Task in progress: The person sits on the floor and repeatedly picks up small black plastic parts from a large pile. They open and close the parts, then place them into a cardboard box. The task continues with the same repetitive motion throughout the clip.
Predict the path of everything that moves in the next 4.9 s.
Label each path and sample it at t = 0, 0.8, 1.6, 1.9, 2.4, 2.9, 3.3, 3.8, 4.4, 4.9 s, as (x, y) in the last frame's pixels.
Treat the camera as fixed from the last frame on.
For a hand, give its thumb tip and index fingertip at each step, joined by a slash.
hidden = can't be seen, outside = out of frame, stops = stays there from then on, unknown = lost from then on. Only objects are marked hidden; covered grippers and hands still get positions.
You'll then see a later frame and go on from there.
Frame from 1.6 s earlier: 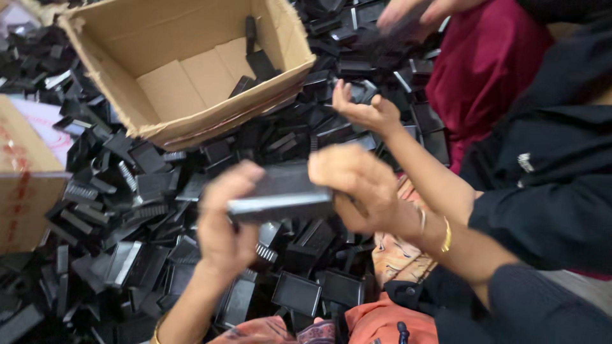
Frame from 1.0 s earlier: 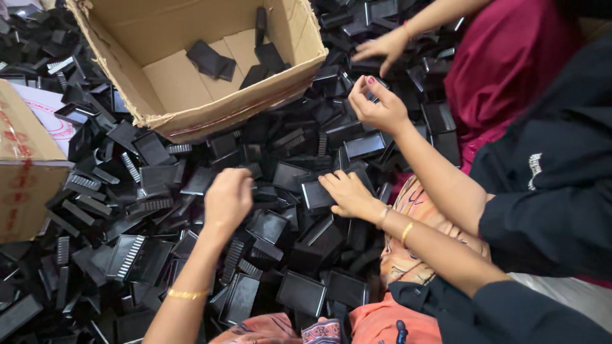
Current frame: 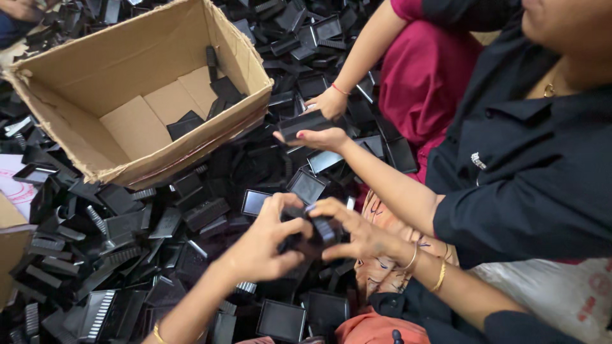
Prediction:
black plastic case: (311, 232) (315, 222) (197, 83) stops
black plastic case: hidden hidden hidden hidden (298, 211) (297, 209) (308, 219) (294, 222) (292, 223) (291, 196)
left hand: (295, 261)/(302, 236) (321, 274)/(304, 233) (180, 201)/(127, 189) (213, 198)/(208, 192) (275, 216)/(277, 205) (286, 219)/(289, 185) (313, 235)/(301, 175) (308, 249)/(274, 186) (300, 258)/(273, 205) (284, 251)/(255, 208)
right hand: (326, 258)/(313, 210) (334, 247)/(336, 182) (230, 163)/(219, 116) (299, 231)/(274, 203) (342, 190)/(332, 165) (332, 194)/(322, 167) (318, 227)/(310, 181) (309, 246)/(296, 188) (293, 258)/(289, 193) (295, 224)/(307, 162)

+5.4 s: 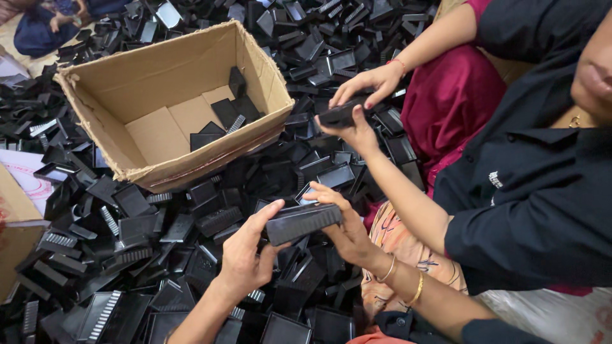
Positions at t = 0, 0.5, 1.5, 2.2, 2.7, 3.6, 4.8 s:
black plastic case: (303, 223) (315, 227) (210, 127) (210, 127) (210, 127) (210, 127) hidden
black plastic case: hidden hidden (308, 206) (308, 209) (326, 217) (294, 228) (203, 108)
left hand: (279, 239)/(274, 205) (280, 243)/(272, 219) (235, 223)/(225, 213) (266, 239)/(275, 231) (270, 233)/(265, 221) (314, 263)/(298, 225) (208, 197)/(187, 184)
right hand: (319, 225)/(319, 201) (321, 236)/(330, 218) (320, 224)/(316, 210) (317, 225)/(322, 202) (324, 232)/(334, 197) (311, 260)/(303, 200) (305, 234)/(289, 219)

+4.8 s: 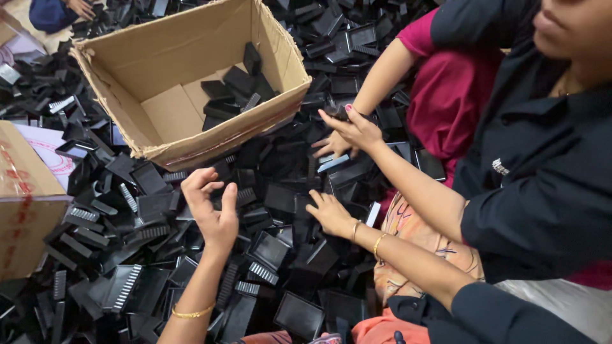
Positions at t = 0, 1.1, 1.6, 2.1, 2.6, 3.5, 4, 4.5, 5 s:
black plastic case: hidden (365, 190) (376, 204) (339, 225) (327, 235) (300, 213) (215, 85) stops
black plastic case: hidden hidden hidden hidden hidden hidden hidden (273, 169) (240, 172)
left hand: (231, 184)/(211, 171) (345, 174)/(349, 166) (322, 198)/(330, 187) (348, 262)/(347, 218) (335, 271)/(333, 234) (289, 227)/(275, 197) (247, 211)/(203, 198) (284, 190)/(249, 154) (265, 195)/(222, 160)
right hand: (322, 221)/(307, 206) (372, 209)/(383, 178) (375, 220)/(389, 177) (350, 262)/(358, 195) (346, 271)/(348, 200) (328, 220)/(327, 197) (278, 213)/(274, 187) (285, 208)/(285, 192) (323, 177)/(317, 166)

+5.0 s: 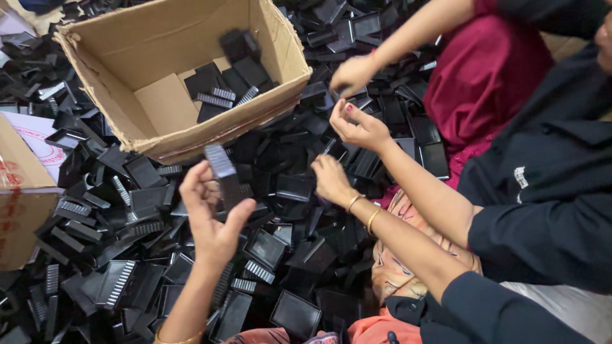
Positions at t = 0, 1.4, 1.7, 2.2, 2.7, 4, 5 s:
black plastic case: (226, 177) (298, 205) (301, 189) (217, 60) (214, 85) (214, 85) hidden
black plastic case: hidden hidden hidden hidden hidden (232, 190) (275, 229)
left hand: (253, 202)/(206, 164) (309, 231)/(290, 189) (293, 216)/(282, 191) (224, 205)/(186, 182) (246, 206)/(222, 183) (260, 214)/(220, 182) (288, 266)/(273, 222)
right hand: (318, 178)/(313, 165) (324, 207)/(319, 160) (328, 175)/(310, 159) (268, 93)/(268, 46) (309, 198)/(299, 182) (332, 164)/(335, 149) (299, 254)/(299, 177)

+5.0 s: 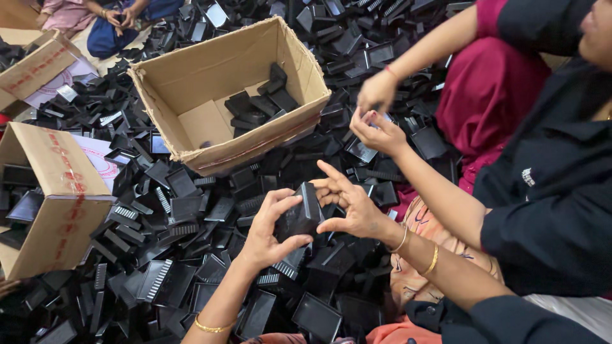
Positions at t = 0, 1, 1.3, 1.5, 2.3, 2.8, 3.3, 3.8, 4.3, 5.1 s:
black plastic case: (299, 213) (303, 211) (296, 200) (293, 202) (249, 84) (249, 84) (249, 84) hidden hidden hidden
black plastic case: hidden hidden hidden hidden hidden hidden (297, 195) (310, 201) (311, 203) (314, 206)
left hand: (310, 241)/(298, 198) (311, 239)/(304, 202) (290, 215)/(281, 190) (280, 210)/(267, 184) (269, 189)/(249, 168) (272, 188)/(257, 168) (283, 184)/(256, 162) (303, 216)/(271, 171) (328, 235)/(300, 181) (325, 239)/(304, 191)
right hand: (321, 231)/(321, 164) (324, 233)/(325, 159) (316, 205)/(308, 167) (320, 193)/(307, 179) (304, 196)/(297, 174) (305, 195)/(298, 185) (313, 211)/(317, 199) (329, 183)/(314, 168) (330, 222)/(316, 176) (353, 187)/(328, 169)

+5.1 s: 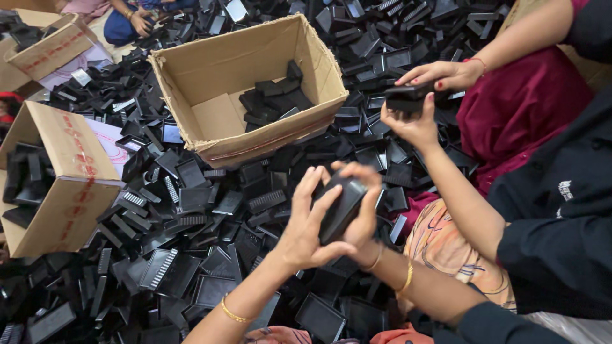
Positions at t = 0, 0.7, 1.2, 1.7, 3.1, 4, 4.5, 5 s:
black plastic case: (339, 207) (279, 39) (290, 74) hidden hidden hidden hidden hidden
black plastic case: hidden hidden hidden (311, 195) (338, 217) (338, 194) (281, 91) (292, 104)
left hand: (348, 244)/(330, 191) (259, 189)/(210, 166) (274, 191)/(256, 171) (273, 184)/(267, 170) (339, 206)/(337, 201) (341, 218)/(335, 187) (270, 189)/(268, 178) (284, 217)/(267, 205)
right hand: (383, 190)/(356, 169) (309, 84)/(310, 47) (302, 205)/(291, 190) (318, 211)/(318, 196) (349, 216)/(349, 189) (370, 181)/(354, 166) (307, 119)/(327, 79) (286, 219)/(283, 199)

